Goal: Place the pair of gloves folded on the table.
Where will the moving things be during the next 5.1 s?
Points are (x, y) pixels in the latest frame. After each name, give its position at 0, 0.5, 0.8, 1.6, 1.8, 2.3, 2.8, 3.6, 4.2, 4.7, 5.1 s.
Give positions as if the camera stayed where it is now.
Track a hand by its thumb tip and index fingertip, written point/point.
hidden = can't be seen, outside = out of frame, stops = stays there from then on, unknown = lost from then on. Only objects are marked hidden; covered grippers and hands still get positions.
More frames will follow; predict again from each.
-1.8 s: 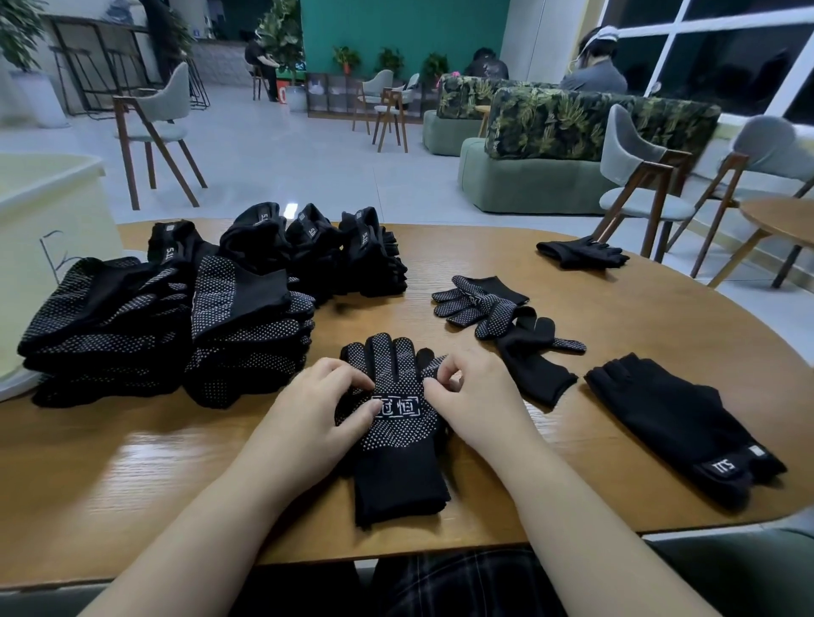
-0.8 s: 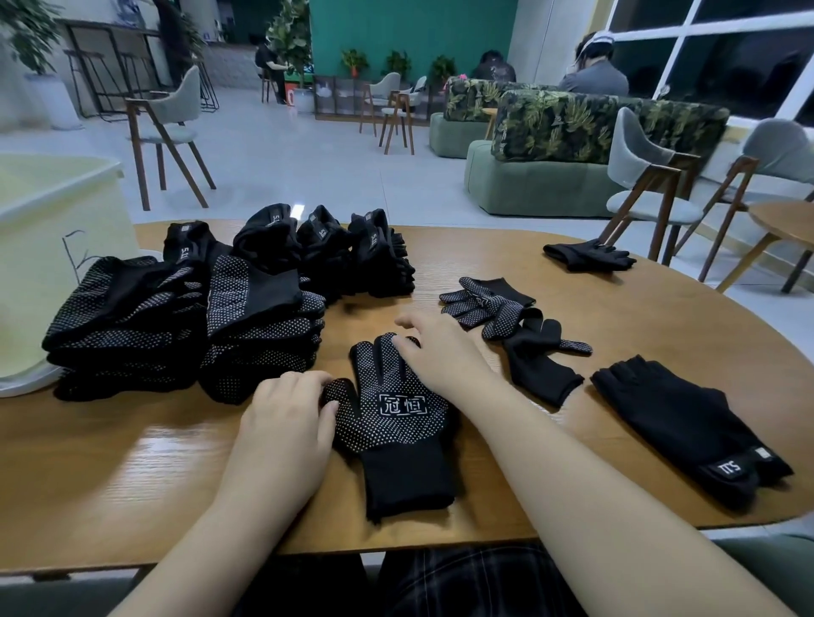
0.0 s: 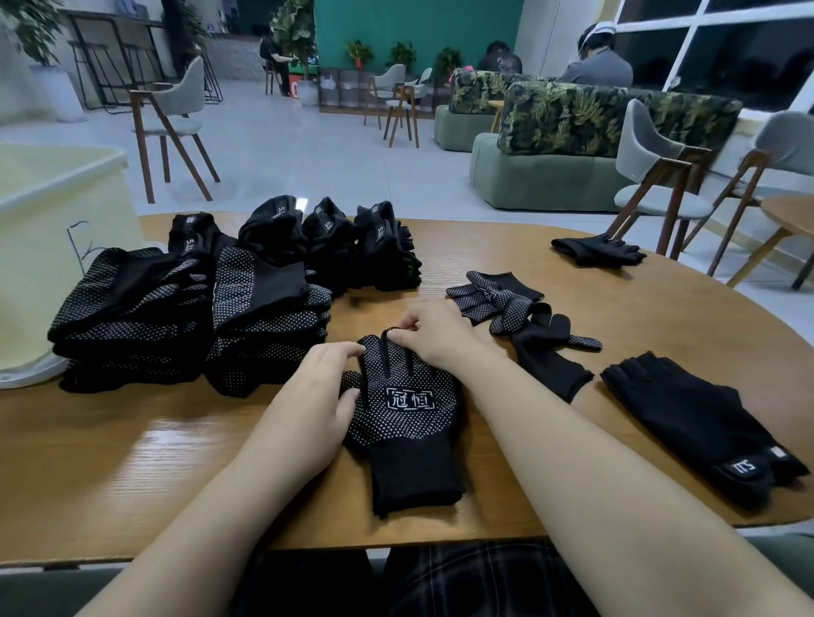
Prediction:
pair of black dotted gloves: (407, 421) (406, 419) (408, 418) (409, 416) (408, 416) (408, 375) (404, 365) (395, 369) (401, 348) (377, 346) (360, 307)
left hand: (355, 386)/(363, 344) (356, 377)/(357, 364) (366, 402)/(372, 383) (372, 479)/(403, 456) (378, 471)/(402, 454) (386, 366)/(381, 381) (396, 375)/(387, 353) (368, 368)/(350, 348) (378, 324)/(364, 279) (373, 308)/(398, 257) (351, 264)/(366, 225)
right hand: (385, 325)/(390, 329) (365, 334)/(378, 331) (373, 325)/(378, 328) (455, 482)/(418, 457) (434, 471)/(421, 455) (425, 367)/(426, 374) (425, 336)/(435, 343) (408, 339)/(403, 329) (414, 332)/(416, 278) (377, 323)/(374, 279) (369, 283)/(364, 268)

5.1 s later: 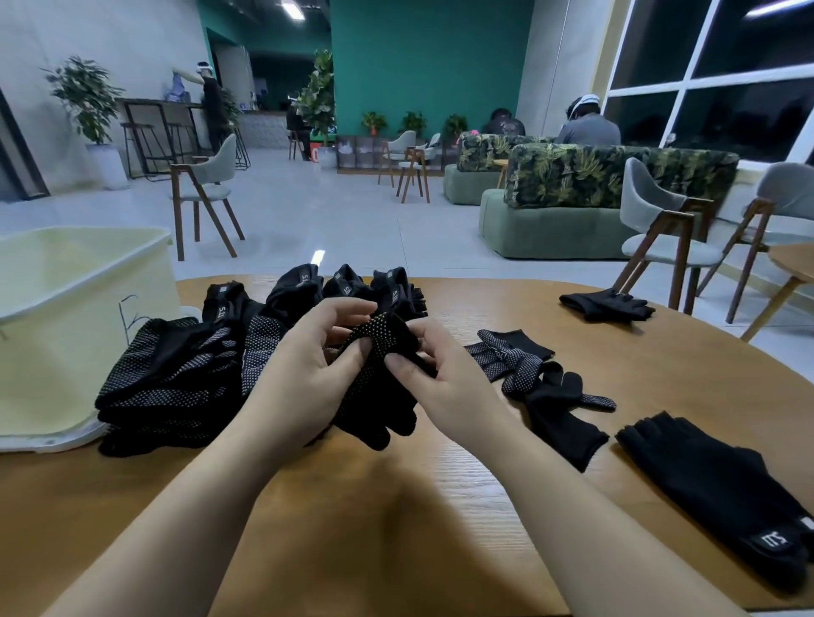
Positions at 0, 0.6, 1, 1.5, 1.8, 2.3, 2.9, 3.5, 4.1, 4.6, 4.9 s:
pair of black dotted gloves: (378, 379) (328, 348) (311, 333) (290, 332) (289, 343) stops
black dotted knit glove: (562, 412) (562, 412) (562, 412) (562, 412) (562, 412) (562, 412) (562, 412) (557, 411) (488, 419) (463, 353) (442, 322)
left hand: (370, 337)/(383, 304) (314, 300)/(329, 287) (288, 305)/(303, 262) (262, 314)/(260, 287) (268, 318)/(265, 291) (315, 363)/(307, 321) (362, 395)/(361, 364) (426, 472)/(435, 425) (446, 429)/(455, 424) (428, 311)/(439, 310) (427, 310)/(430, 305)
right hand: (385, 353)/(382, 341) (335, 328)/(351, 284) (338, 319)/(349, 271) (304, 297)/(301, 273) (295, 312)/(294, 301) (323, 361)/(316, 333) (411, 389)/(400, 357) (535, 424)/(536, 407) (472, 469)/(451, 426) (493, 322)/(485, 317) (470, 336)/(469, 331)

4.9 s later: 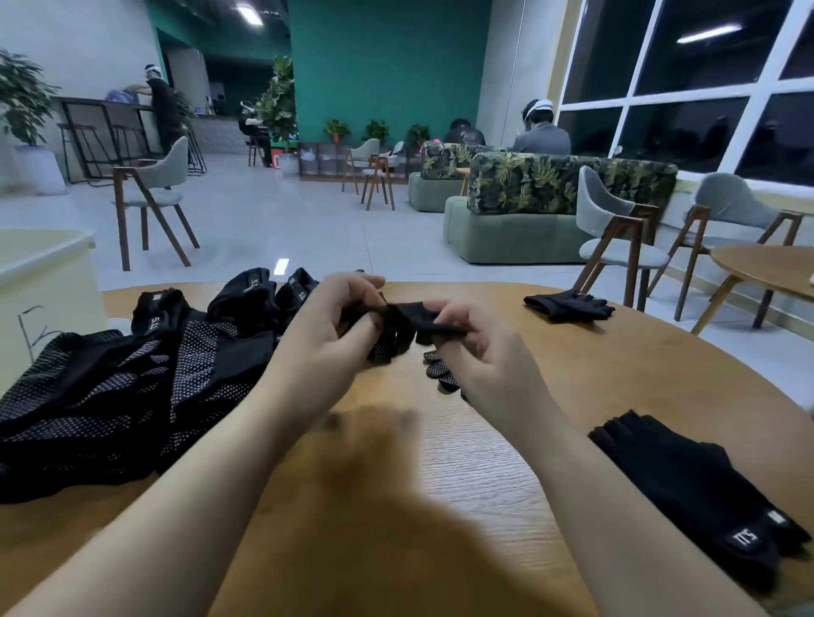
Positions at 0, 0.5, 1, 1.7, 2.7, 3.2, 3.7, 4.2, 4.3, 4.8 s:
black dotted knit glove: (401, 326) (388, 467) (390, 467) (393, 465) (387, 480) stops
black dotted knit glove: (441, 369) (441, 369) (462, 386) (498, 398) (501, 413) (495, 396) (419, 338) (394, 400) (393, 427) (399, 461)
left hand: (384, 312)/(387, 308) (351, 513)/(374, 510) (382, 517)/(394, 502) (382, 516)/(396, 501) (461, 414)/(477, 399) (444, 380)/(463, 375) (393, 322)/(403, 314) (377, 437)/(380, 418) (367, 469)/(377, 453) (373, 529)/(393, 513)
right hand: (433, 340)/(432, 335) (501, 394)/(471, 371) (491, 382)/(487, 373) (494, 429)/(483, 398) (482, 418)/(490, 399) (503, 390)/(508, 382) (427, 308)/(432, 300) (401, 428)/(405, 415) (403, 466)/(413, 450) (445, 501)/(424, 511)

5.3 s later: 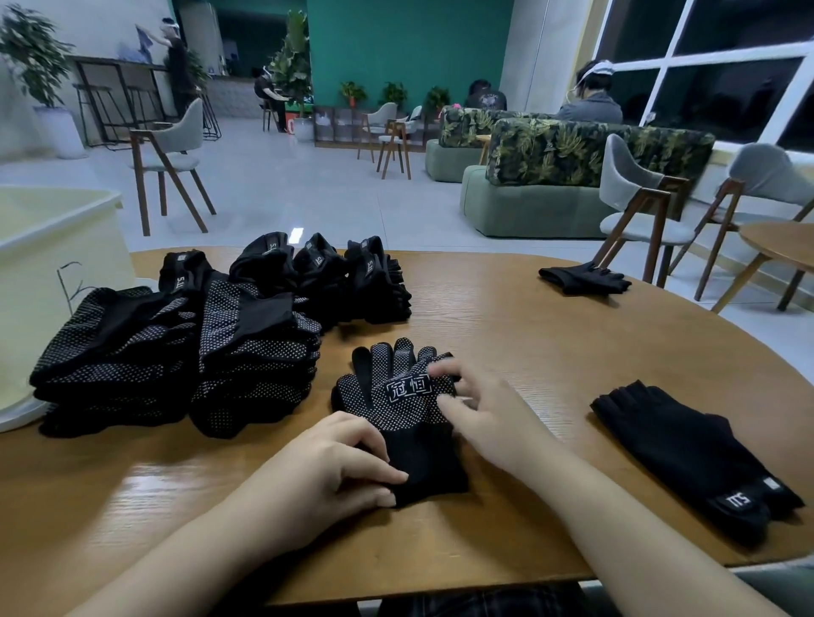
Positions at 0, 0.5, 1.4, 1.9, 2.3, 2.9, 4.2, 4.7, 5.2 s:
black dotted knit glove: (407, 439) (407, 439) (407, 439) (407, 439) (407, 439) (407, 439) (395, 423) (397, 417) (409, 417)
black dotted knit glove: (411, 413) (401, 411) (390, 415) (395, 417) (398, 415) (398, 416) (396, 413) (398, 408) (409, 411)
left hand: (403, 500)/(413, 476) (370, 483)/(377, 474) (372, 495)/(377, 471) (340, 432)/(363, 417) (341, 411)/(353, 402) (336, 433)/(360, 418) (354, 436)/(358, 430) (360, 479)/(389, 451) (382, 436)/(387, 412)
right hand: (438, 395)/(421, 374) (431, 359)/(410, 323) (385, 334)/(386, 341) (389, 347)/(402, 344) (391, 331)/(390, 331) (417, 342)/(421, 351) (391, 450)/(393, 443) (408, 455)/(398, 445) (416, 425)/(421, 431)

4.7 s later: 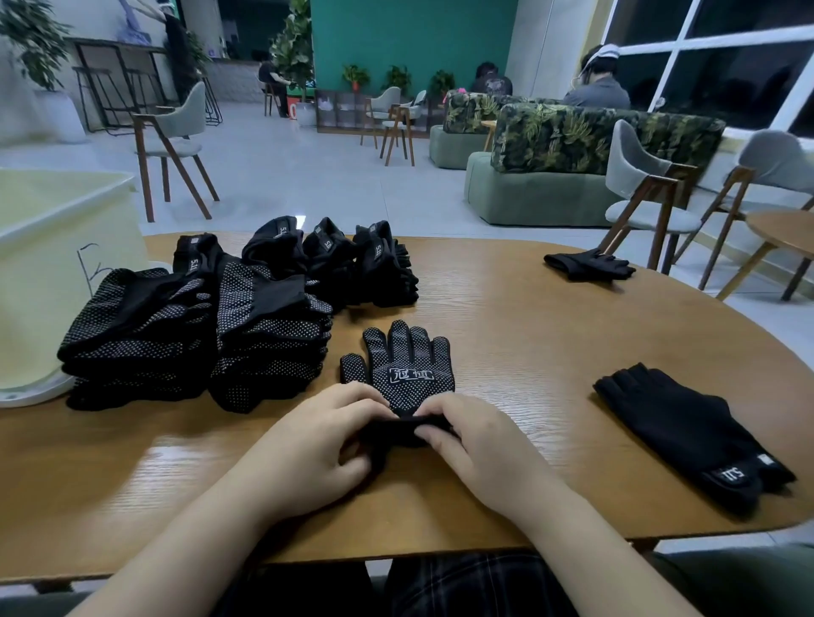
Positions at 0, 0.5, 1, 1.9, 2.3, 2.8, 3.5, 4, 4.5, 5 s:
black dotted knit glove: (406, 394) (417, 394) (406, 383) (410, 400) (408, 410) (384, 372) (358, 320) (279, 287) (275, 294) (274, 294)
black dotted knit glove: (407, 385) (417, 388) (406, 378) (409, 396) (407, 406) (384, 368) (359, 316) (280, 283) (275, 289) (274, 291)
left hand: (371, 451)/(398, 426) (393, 410)/(397, 387) (366, 405)/(367, 353) (352, 391)/(373, 373) (380, 372)/(366, 343) (374, 340)/(398, 300) (334, 267)/(353, 247) (242, 256)/(240, 235) (294, 293)/(287, 268) (333, 346)/(328, 317)
right hand: (417, 429)/(407, 420) (425, 400)/(429, 408) (427, 341)/(431, 357) (428, 367)/(438, 367) (415, 367)/(421, 339) (389, 355)/(381, 302) (365, 264)/(362, 266) (246, 226)/(258, 237) (302, 232)/(305, 259) (469, 353)/(456, 352)

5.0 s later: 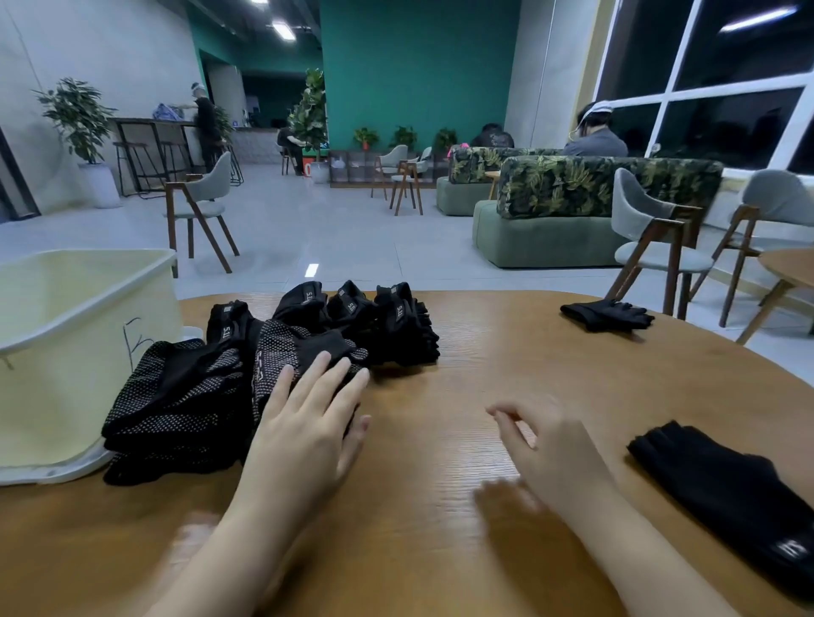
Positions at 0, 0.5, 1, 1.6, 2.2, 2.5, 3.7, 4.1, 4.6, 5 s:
black fingerless glove: (731, 496) (767, 501) (682, 511) (502, 457) (495, 458) (495, 458) (463, 478) (467, 458) (442, 384) (461, 402)
black fingerless glove: (607, 315) (607, 315) (607, 315) (607, 315) (607, 315) (603, 312) (523, 391) (507, 388) (525, 393) (498, 384)
left hand: (364, 415)/(356, 384) (419, 465)/(411, 450) (437, 485)/(436, 437) (453, 457)/(466, 418) (472, 422)/(477, 403) (470, 424)/(476, 404) (496, 519)/(492, 481) (492, 499)/(496, 440) (458, 388)/(447, 370) (473, 409)/(450, 368)
right hand: (498, 417)/(485, 416) (668, 482)/(667, 452) (630, 464)/(614, 466) (526, 372)/(522, 359) (564, 332)/(566, 318) (570, 326)/(585, 323) (583, 400)/(559, 388) (535, 397)/(569, 373) (531, 388)/(549, 366) (480, 403)/(505, 373)

